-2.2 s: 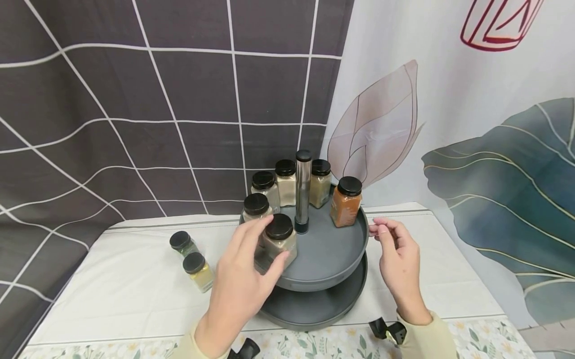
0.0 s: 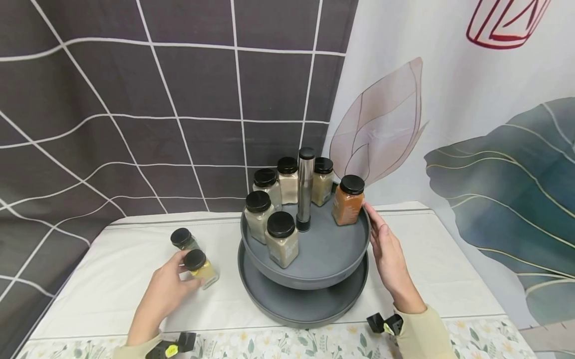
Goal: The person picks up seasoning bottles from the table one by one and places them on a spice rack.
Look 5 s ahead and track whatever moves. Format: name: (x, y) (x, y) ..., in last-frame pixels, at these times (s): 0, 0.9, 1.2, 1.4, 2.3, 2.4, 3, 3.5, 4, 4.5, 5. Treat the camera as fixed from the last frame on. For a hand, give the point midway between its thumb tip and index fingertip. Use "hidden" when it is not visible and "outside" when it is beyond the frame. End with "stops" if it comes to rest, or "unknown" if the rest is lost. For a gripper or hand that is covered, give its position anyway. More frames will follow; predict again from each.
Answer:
yellow spice jar with black lid: (200, 268) (200, 267) (194, 261) (192, 259) (188, 253) (188, 253) (189, 253) (212, 249) (238, 244) (266, 241) (277, 238)
left hand: (198, 267) (198, 265) (192, 260) (191, 258) (188, 253) (189, 253) (192, 252) (217, 248) (242, 243) (269, 238) (280, 237)
right hand: (380, 215) (382, 215) (381, 215) (381, 215) (379, 228) (379, 228) (380, 230) (381, 229) (381, 232) (384, 233) (386, 233)

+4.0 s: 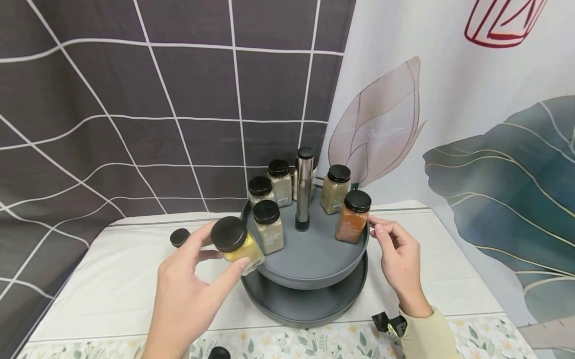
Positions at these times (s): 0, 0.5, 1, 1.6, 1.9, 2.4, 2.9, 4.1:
yellow spice jar with black lid: (237, 244) (268, 242) (280, 238) (285, 240) (281, 239) (280, 241) (275, 239) (275, 239)
left hand: (241, 243) (269, 238) (279, 237) (286, 240) (285, 239) (276, 241) (214, 233) (180, 243)
right hand: (380, 231) (383, 232) (385, 232) (387, 233) (386, 233) (385, 231) (388, 215) (383, 217)

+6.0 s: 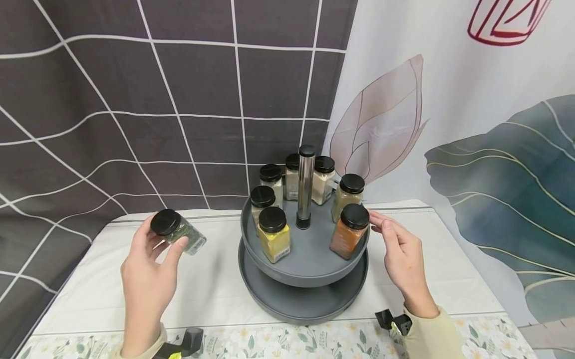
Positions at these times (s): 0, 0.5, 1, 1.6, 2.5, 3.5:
green herb jar with black lid: (177, 231) (185, 234) (206, 237) (249, 240) (290, 236) hidden
left hand: (174, 227) (180, 229) (207, 235) (254, 239) (295, 236) unknown
right hand: (382, 219) (381, 222) (382, 222) (381, 227) (380, 231) unknown

